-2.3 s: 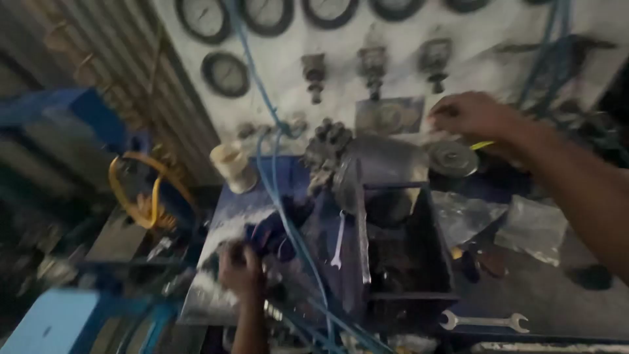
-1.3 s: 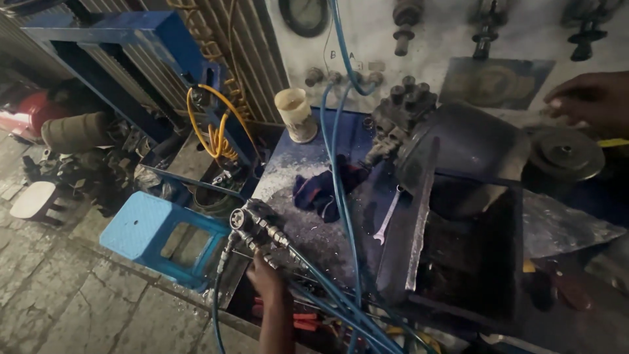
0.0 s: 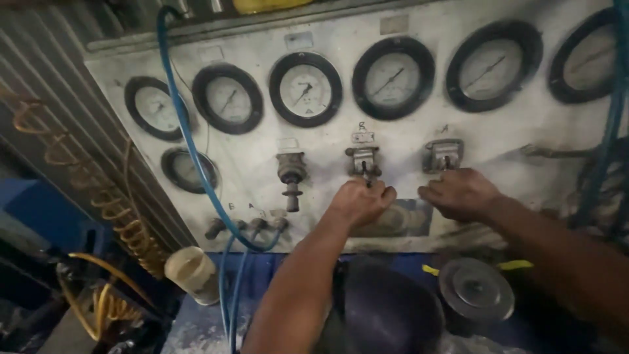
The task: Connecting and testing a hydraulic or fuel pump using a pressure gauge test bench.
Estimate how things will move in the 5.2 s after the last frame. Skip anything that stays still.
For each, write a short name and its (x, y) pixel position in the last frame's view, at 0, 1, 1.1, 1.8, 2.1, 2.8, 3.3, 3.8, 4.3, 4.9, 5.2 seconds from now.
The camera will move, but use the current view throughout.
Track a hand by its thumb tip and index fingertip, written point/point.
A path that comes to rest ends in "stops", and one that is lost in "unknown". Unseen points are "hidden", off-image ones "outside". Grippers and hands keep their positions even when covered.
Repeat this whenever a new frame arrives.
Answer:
metal control lever marked R: (370, 189) (368, 147) (369, 146) (361, 144) (361, 146) (367, 150) stops
metal control lever marked A: (449, 183) (442, 142) (445, 143) (460, 144) (457, 148) (449, 179) stops
left hand: (379, 202)/(385, 192) (375, 140)/(373, 130) (372, 137)/(371, 132) (385, 125)/(379, 117) (385, 125)/(376, 133) (382, 127)/(375, 140) (384, 129)/(378, 145) stops
right hand: (439, 202)/(422, 191) (428, 140)/(429, 133) (429, 139)/(428, 139) (434, 129)/(443, 136) (428, 132)/(444, 151) (446, 205)/(431, 193) (437, 194)/(429, 189) (431, 206)/(426, 191) stops

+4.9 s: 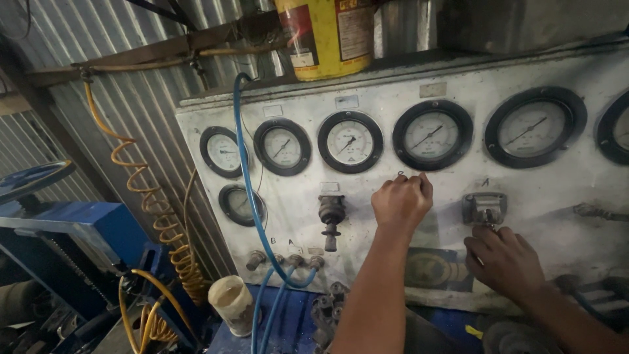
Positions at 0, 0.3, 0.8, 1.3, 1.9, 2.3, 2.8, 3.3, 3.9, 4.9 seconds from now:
metal control lever marked A: (489, 226) (490, 227) (491, 226) (490, 225) (501, 213) (496, 199) (492, 226) stops
right hand: (471, 254)/(468, 241) (473, 257)/(466, 241) (473, 257)/(467, 240) (473, 258)/(466, 238) (494, 208)/(499, 198) (486, 193)/(481, 187) (484, 257)/(472, 248) (483, 254)/(466, 237) (482, 254)/(469, 241) (472, 255)/(473, 249)

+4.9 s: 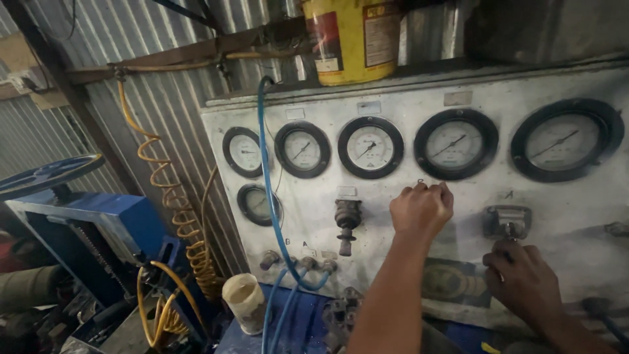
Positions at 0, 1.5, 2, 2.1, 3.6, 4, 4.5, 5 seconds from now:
metal control lever marked R: (425, 203) (421, 217) (412, 217) (418, 221) (426, 223) (435, 223) (426, 219) (422, 215)
metal control lever marked A: (512, 241) (512, 253) (507, 250) (508, 252) (530, 233) (535, 223) (519, 223) (516, 218)
left hand: (442, 186)/(437, 198) (445, 205)/(438, 211) (430, 209)/(421, 214) (431, 221)/(428, 220) (438, 230)/(435, 221) (441, 226)/(441, 213) (454, 224)/(439, 212) (443, 212)/(428, 208)
right hand: (487, 269)/(488, 263) (493, 277)/(486, 255) (507, 281)/(496, 259) (500, 287)/(494, 273) (519, 219)/(521, 215) (500, 218)/(502, 206) (487, 209)/(505, 173) (497, 206)/(503, 165)

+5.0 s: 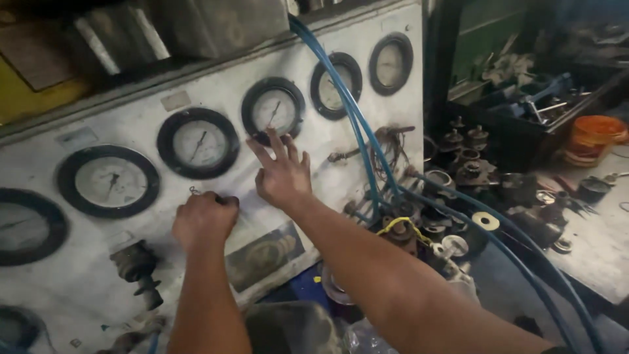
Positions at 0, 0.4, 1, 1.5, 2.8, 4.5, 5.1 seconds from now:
metal control lever marked R: (212, 211) (212, 210) (211, 216) (213, 216) (218, 233) (228, 227) (235, 234)
metal control lever marked A: (280, 176) (282, 177) (282, 182) (283, 180) (285, 205) (292, 200) (297, 204)
left hand: (228, 199)/(216, 202) (223, 197)/(216, 202) (225, 199)/(218, 205) (229, 198)/(218, 206) (237, 246)/(230, 233) unknown
right hand: (265, 173)/(251, 138) (263, 177)/(251, 140) (264, 181)/(253, 145) (264, 182)/(268, 163) (290, 228)/(278, 209) (302, 191)/(296, 197) (317, 198)/(304, 199)

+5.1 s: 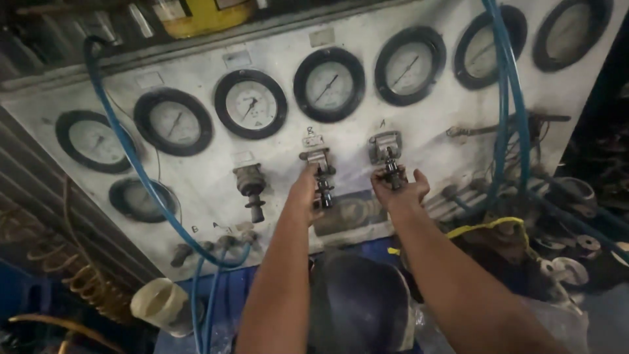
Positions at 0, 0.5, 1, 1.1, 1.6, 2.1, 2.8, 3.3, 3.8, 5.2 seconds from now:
metal control lever marked R: (323, 187) (316, 195) (312, 191) (317, 188) (308, 167) (312, 147) (320, 168) (318, 155) stops
metal control lever marked A: (393, 172) (385, 176) (374, 137) (376, 139) (373, 142) (379, 144) (379, 153) (382, 150) (382, 149) (387, 150)
left hand: (313, 165)/(320, 178) (313, 185)/(318, 193) (308, 187)/(311, 186) (308, 187)/(311, 187) (300, 161)/(310, 160) (324, 137)/(320, 140) (336, 165)/(330, 165) (327, 150)/(327, 154) (330, 151)/(325, 152) (332, 153)/(326, 155)
right hand: (417, 170)/(402, 168) (407, 171)/(398, 167) (363, 123)/(370, 135) (363, 125)/(372, 135) (364, 132)/(369, 141) (363, 138)/(372, 140) (366, 147)/(375, 147) (365, 146)/(375, 147) (367, 145)/(375, 143) (371, 147)/(380, 145)

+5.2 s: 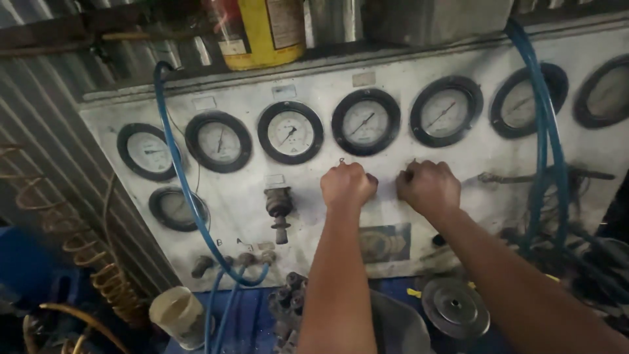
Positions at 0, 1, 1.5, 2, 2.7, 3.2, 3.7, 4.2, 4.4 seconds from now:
cream plastic cup: (179, 318) (179, 318) (179, 318) (179, 318) (179, 318) (179, 318) (179, 318) (182, 300) (180, 311)
metal control lever marked R: (352, 181) (338, 187) (338, 187) (338, 187) (338, 187) (338, 187) (338, 187) hidden hidden
metal control lever marked A: (418, 179) (426, 178) (376, 200) hidden hidden hidden hidden hidden hidden
left hand: (363, 178)/(358, 180) (382, 260)/(374, 217) outside outside outside outside outside outside outside
right hand: (402, 176)/(410, 176) (412, 183)/(421, 175) (319, 212)/(329, 192) outside outside outside (198, 316)/(218, 298) (195, 299)/(215, 281) (197, 303)/(218, 298)

